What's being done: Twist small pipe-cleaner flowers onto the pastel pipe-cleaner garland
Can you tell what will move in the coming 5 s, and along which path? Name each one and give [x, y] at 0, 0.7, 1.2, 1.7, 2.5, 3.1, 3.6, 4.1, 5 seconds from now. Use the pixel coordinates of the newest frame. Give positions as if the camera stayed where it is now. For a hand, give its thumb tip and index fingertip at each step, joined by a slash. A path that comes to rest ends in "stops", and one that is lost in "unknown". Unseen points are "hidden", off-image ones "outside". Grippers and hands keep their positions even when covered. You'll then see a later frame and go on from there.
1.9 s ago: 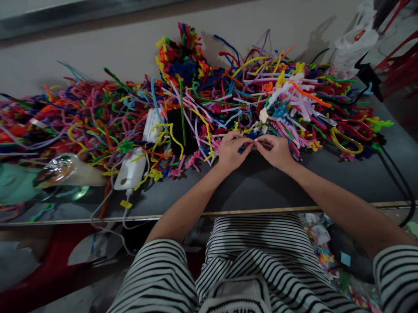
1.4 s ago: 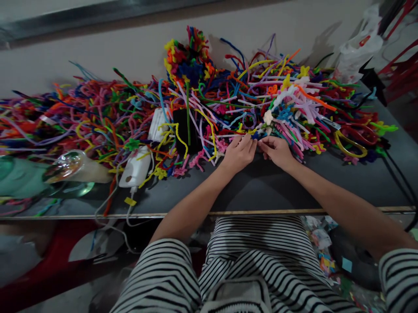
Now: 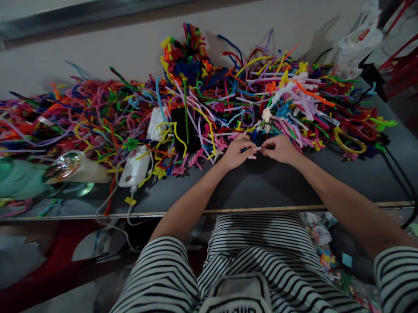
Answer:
pink pipe-cleaner flower with lavender stem: [254, 152] [252, 151] [251, 142] [250, 145] [250, 140] [325, 36] [301, 88] [298, 84] [298, 84]
blue pipe-cleaner flower: hidden hidden hidden hidden hidden hidden hidden [254, 138] [243, 154]
left hand: [256, 148]/[256, 152] [252, 145]/[253, 150] [248, 142]/[249, 147] [251, 140]/[252, 147] [241, 141]/[246, 141] [244, 145]/[252, 137] [243, 144]/[250, 142] [257, 168]/[259, 174] [260, 172]/[260, 178]
right hand: [259, 151]/[261, 154] [259, 148]/[256, 150] [259, 144]/[256, 145] [259, 145]/[257, 149] [262, 141]/[258, 141] [326, 82]/[317, 86] [302, 110]/[306, 105] [276, 124]/[273, 122] [240, 153]/[241, 154]

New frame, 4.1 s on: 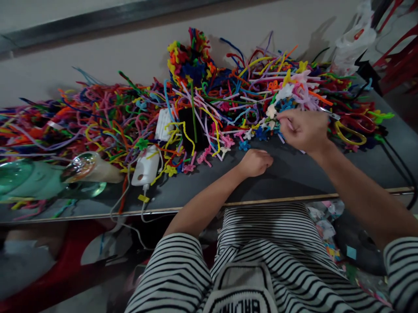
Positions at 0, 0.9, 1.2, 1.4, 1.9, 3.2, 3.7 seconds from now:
blue pipe-cleaner flower: [261, 133] [250, 150] [263, 145] [264, 147] hidden [259, 146] [259, 146]
green pipe cleaner: [194, 113] [194, 113] [194, 113] [194, 113] [194, 113] [263, 123] [252, 125]
left hand: [264, 162]/[266, 168] [266, 166]/[267, 171] [262, 158]/[264, 165] [258, 156]/[262, 162] [258, 154]/[258, 157] [248, 132]/[259, 128] [251, 131]/[260, 135]
right hand: [282, 119]/[278, 117] [247, 148]/[248, 150] [261, 147]/[260, 145] [257, 132]/[256, 129] [211, 119]/[196, 116] [265, 128]/[265, 139] [254, 142]/[256, 149]

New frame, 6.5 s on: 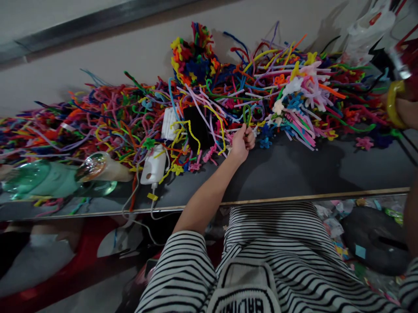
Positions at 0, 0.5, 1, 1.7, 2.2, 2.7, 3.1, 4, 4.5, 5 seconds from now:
green pipe cleaner: [248, 116] [255, 116] [261, 121] [267, 124] [265, 124] [263, 124] [266, 126] [261, 123] stops
scissors with yellow and red handles: hidden [304, 142] [287, 145] [281, 139] [281, 140] [282, 141] [284, 137] [340, 114] [357, 107] [351, 117]
left hand: [244, 117]/[247, 135] [252, 120]/[249, 138] [258, 128]/[255, 140] [262, 138]/[260, 146] [262, 138]/[258, 144] [263, 138]/[259, 145] [263, 139]/[262, 146] [255, 135]/[259, 143] [255, 131]/[253, 137] [254, 128]/[255, 129]

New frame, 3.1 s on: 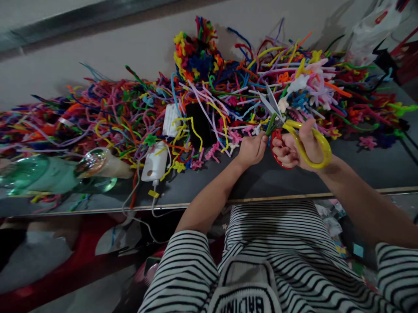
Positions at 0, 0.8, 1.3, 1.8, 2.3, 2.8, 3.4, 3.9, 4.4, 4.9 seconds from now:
green pipe cleaner: [270, 123] [266, 121] [264, 121] [262, 122] [263, 121] [265, 122] [304, 117] [276, 134] [276, 137] [275, 137]
scissors with yellow and red handles: [292, 134] [342, 113] [360, 106] [355, 116] stops
left hand: [268, 136]/[266, 144] [259, 133]/[262, 141] [258, 129]/[256, 136] [257, 126]/[258, 127] [255, 125]/[258, 125] [254, 124]/[256, 124] [273, 142]/[273, 133] [264, 135]/[270, 134] [269, 136]/[269, 135] [270, 136]/[271, 135]

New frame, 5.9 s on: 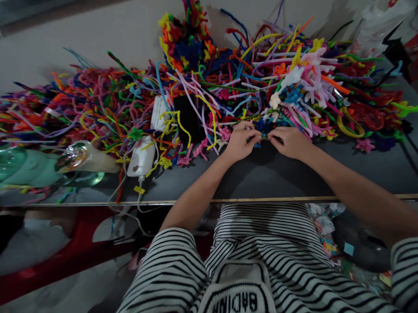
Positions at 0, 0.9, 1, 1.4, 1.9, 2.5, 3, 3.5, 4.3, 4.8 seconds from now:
blue pipe-cleaner flower: [260, 140] [258, 138] [258, 138] [258, 140] [254, 128] [264, 92] [315, 52] [315, 50] [316, 45] [316, 45]
green pipe cleaner: [265, 136] [262, 135] [263, 138] [264, 137] [262, 134] [282, 103] [320, 72] [322, 73] [326, 75] [326, 75]
left hand: [259, 136]/[259, 139] [258, 136]/[258, 138] [258, 135]/[258, 138] [260, 134]/[259, 142] [250, 133]/[253, 137] [243, 129]/[246, 118] [251, 137]/[258, 135] [240, 128]/[245, 129] [244, 123]/[240, 123] [241, 122]/[240, 125]
right hand: [269, 138]/[266, 139] [266, 140]/[262, 138] [267, 142]/[261, 139] [269, 139]/[264, 140] [271, 137]/[267, 136] [292, 111]/[286, 114] [322, 85]/[328, 82] unknown

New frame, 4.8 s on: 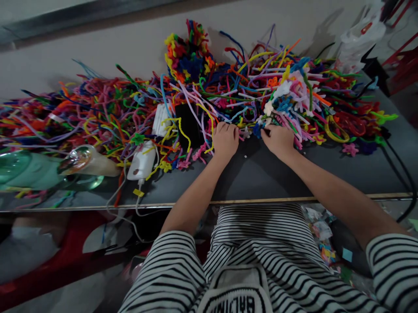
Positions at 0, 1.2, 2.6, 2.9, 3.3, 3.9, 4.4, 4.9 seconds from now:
blue pipe-cleaner flower: [259, 130] [258, 143] [257, 132] [260, 132] [262, 130] [255, 132] [251, 127] [258, 131]
short green pipe-cleaner piece: hidden [239, 122] [269, 127] [273, 128] [274, 130] [272, 130] [265, 124] [265, 130]
left hand: [238, 129]/[237, 131] [242, 134]/[246, 141] [254, 135]/[257, 134] [263, 139]/[259, 134] [260, 132]/[257, 135] [261, 134]/[260, 132] [253, 129]/[256, 127] [255, 135]/[256, 135]
right hand: [262, 130]/[263, 132] [254, 144]/[254, 140] [256, 137]/[259, 136] [259, 133]/[262, 137] [261, 133]/[261, 135] [258, 133]/[258, 136] [264, 129]/[265, 134] [261, 134]/[259, 133]

